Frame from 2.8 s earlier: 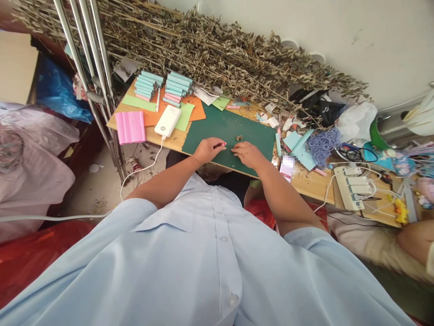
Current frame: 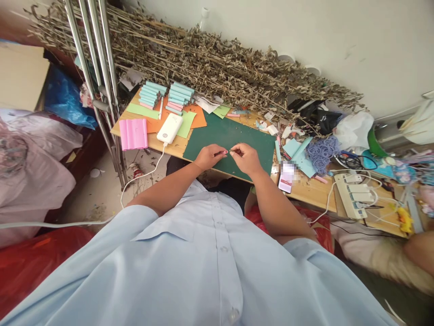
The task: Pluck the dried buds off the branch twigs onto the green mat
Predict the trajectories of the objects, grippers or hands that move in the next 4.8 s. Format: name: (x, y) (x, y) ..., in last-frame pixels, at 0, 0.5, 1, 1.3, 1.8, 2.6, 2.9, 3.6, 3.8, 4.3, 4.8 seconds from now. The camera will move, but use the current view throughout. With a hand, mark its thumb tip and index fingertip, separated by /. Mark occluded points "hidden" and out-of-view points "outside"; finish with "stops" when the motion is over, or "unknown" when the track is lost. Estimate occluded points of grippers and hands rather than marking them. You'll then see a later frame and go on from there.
right hand: (231, 152)/(231, 152) (229, 153)/(227, 154) (229, 152)/(227, 154) (227, 153)/(227, 154) (228, 154)/(228, 157) (231, 153)/(226, 148) (230, 153)/(223, 148) (230, 152)/(223, 145) (231, 153)/(223, 146) (229, 151)/(223, 142) (226, 155)/(226, 149)

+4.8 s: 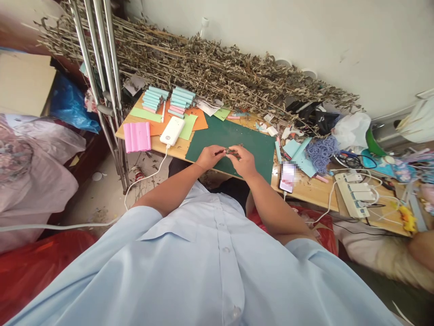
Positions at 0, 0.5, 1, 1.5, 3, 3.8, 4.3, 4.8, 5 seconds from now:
small clump of dried buds: hidden hidden hidden hidden hidden (240, 145) (238, 147) (236, 155) (237, 155)
right hand: (227, 155)/(227, 150) (227, 152)/(227, 155) (229, 153)/(228, 155) (231, 153)/(226, 153) (226, 152)/(222, 146) (245, 148)/(244, 143) (238, 147)/(236, 148) (236, 154)/(234, 153) (237, 153)/(233, 153)

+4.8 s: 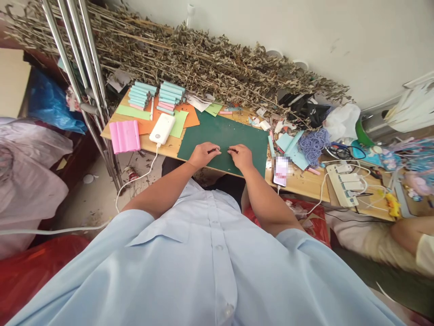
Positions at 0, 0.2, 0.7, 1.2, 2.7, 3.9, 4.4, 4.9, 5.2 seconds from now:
right hand: (229, 151)/(228, 149) (230, 150)/(227, 149) (230, 150)/(231, 146) (229, 149)/(230, 144) (230, 145)/(230, 144) (229, 146)/(229, 146) (222, 147)/(220, 144) (218, 149)/(215, 150) (221, 150)/(216, 149)

